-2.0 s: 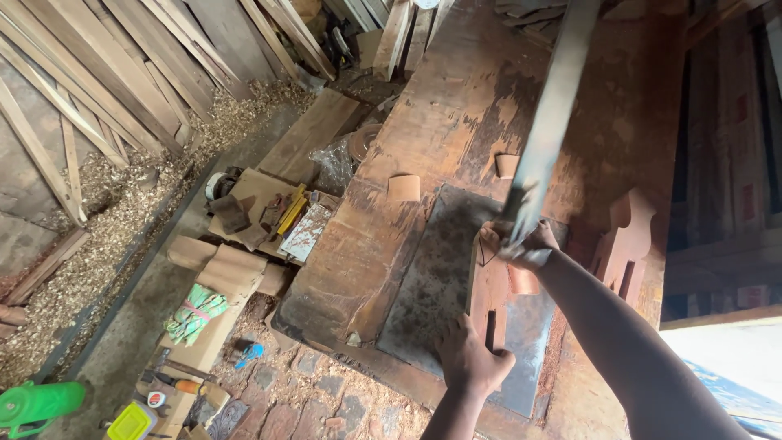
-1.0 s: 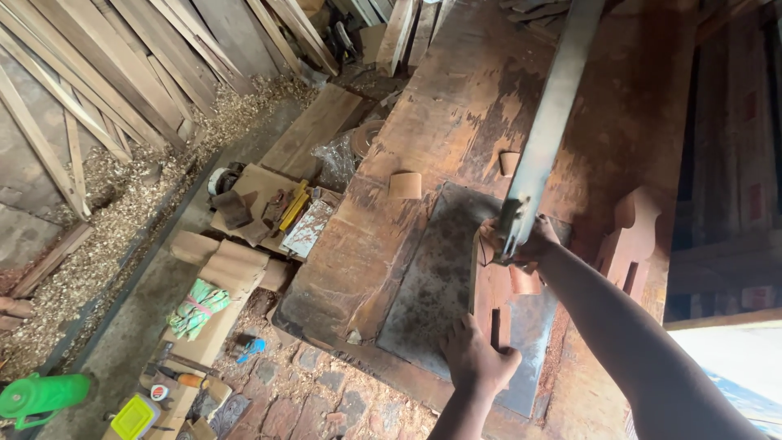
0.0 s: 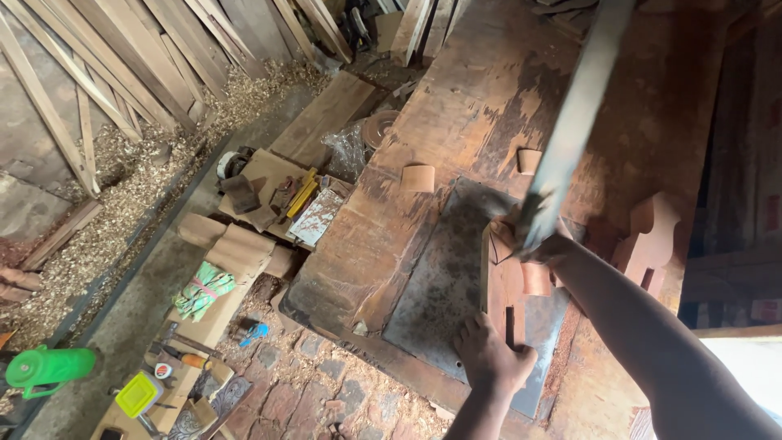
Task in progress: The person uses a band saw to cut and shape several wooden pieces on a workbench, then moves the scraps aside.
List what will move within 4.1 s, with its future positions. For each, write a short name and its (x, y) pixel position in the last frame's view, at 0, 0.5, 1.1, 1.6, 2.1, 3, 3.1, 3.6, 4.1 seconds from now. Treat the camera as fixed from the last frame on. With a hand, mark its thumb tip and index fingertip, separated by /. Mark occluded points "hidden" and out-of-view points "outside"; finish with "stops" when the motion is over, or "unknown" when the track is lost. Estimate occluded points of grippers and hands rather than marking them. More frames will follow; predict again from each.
slotted wooden workpiece with marked curves: (503, 287) (504, 285) (502, 284) (501, 279) (503, 273) (490, 274) (493, 272) (510, 262) (505, 269)
left hand: (515, 347)/(488, 327) (520, 346)/(491, 327) (523, 342)/(495, 326) (531, 336)/(493, 321) (529, 316)/(498, 314) (467, 202)/(470, 195) (491, 200)/(496, 194) (508, 201)/(508, 201) (501, 203)/(504, 202)
right hand: (500, 225)/(513, 227) (505, 218)/(504, 219) (509, 205)/(504, 213) (487, 222)/(503, 226) (520, 290)/(527, 285) (474, 300)/(517, 295) (477, 296)/(518, 293) (484, 297)/(525, 281) (486, 303)/(521, 284)

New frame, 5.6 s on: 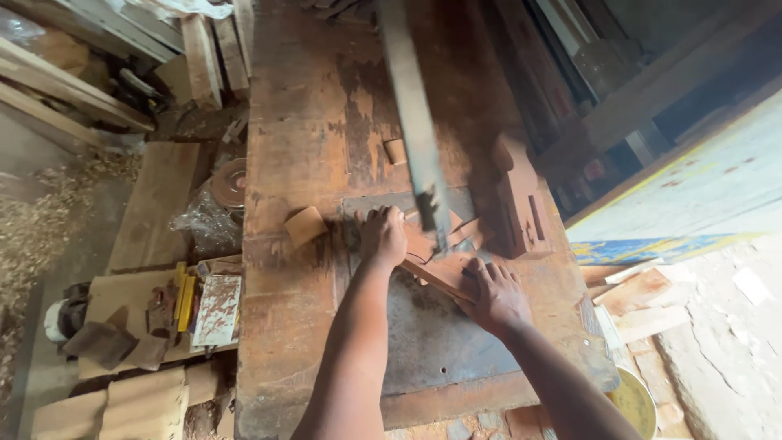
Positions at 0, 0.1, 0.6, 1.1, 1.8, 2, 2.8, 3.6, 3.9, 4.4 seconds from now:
slotted wooden workpiece with marked curves: (445, 269) (443, 267) (443, 265) (442, 262) (438, 263) (438, 260) (438, 256) (438, 255) (439, 257) (445, 255)
left hand: (400, 215)/(399, 218) (398, 216)/(398, 217) (395, 221)/(394, 219) (393, 222)/(394, 221) (390, 224)/(388, 221) (389, 222)/(389, 223) (387, 224)/(386, 224) (386, 228)/(384, 228) stops
right hand: (459, 299)/(472, 262) (457, 299)/(470, 262) (461, 297)/(472, 255) (463, 294)/(473, 250) (467, 288)/(476, 240) (468, 285)/(476, 242) (467, 278)/(469, 241) (470, 276)/(471, 240) (471, 276)/(473, 241) (475, 272)/(480, 231)

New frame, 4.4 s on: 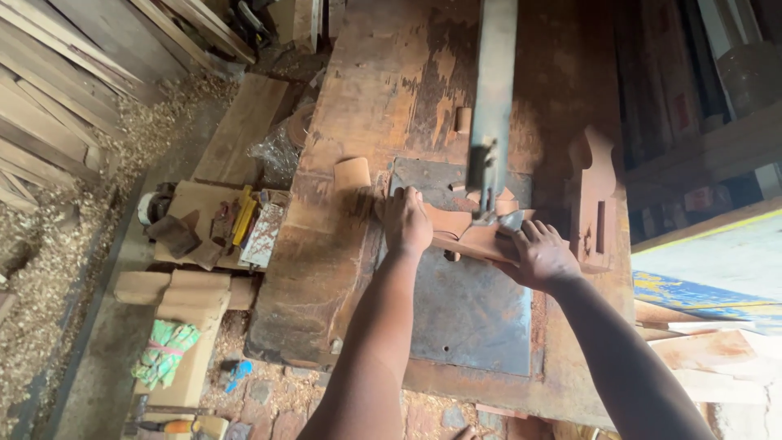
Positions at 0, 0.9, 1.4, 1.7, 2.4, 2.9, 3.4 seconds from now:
slotted wooden workpiece with marked curves: (470, 237) (471, 235) (469, 234) (469, 229) (488, 230) (490, 320) (490, 320)
small curved square wood offcut: hidden hidden hidden hidden (443, 232) (404, 301) (401, 311)
left hand: (418, 195)/(416, 197) (417, 195)/(414, 195) (414, 195)/(412, 195) (416, 194)/(414, 194) (427, 229)/(422, 211) (395, 332)/(390, 313) (415, 379)/(408, 358)
right hand: (496, 263)/(515, 223) (498, 259)/(511, 216) (498, 258)/(510, 213) (500, 254)/(505, 210) (501, 263)/(526, 219) (540, 361)/(573, 355) (603, 365)/(646, 349)

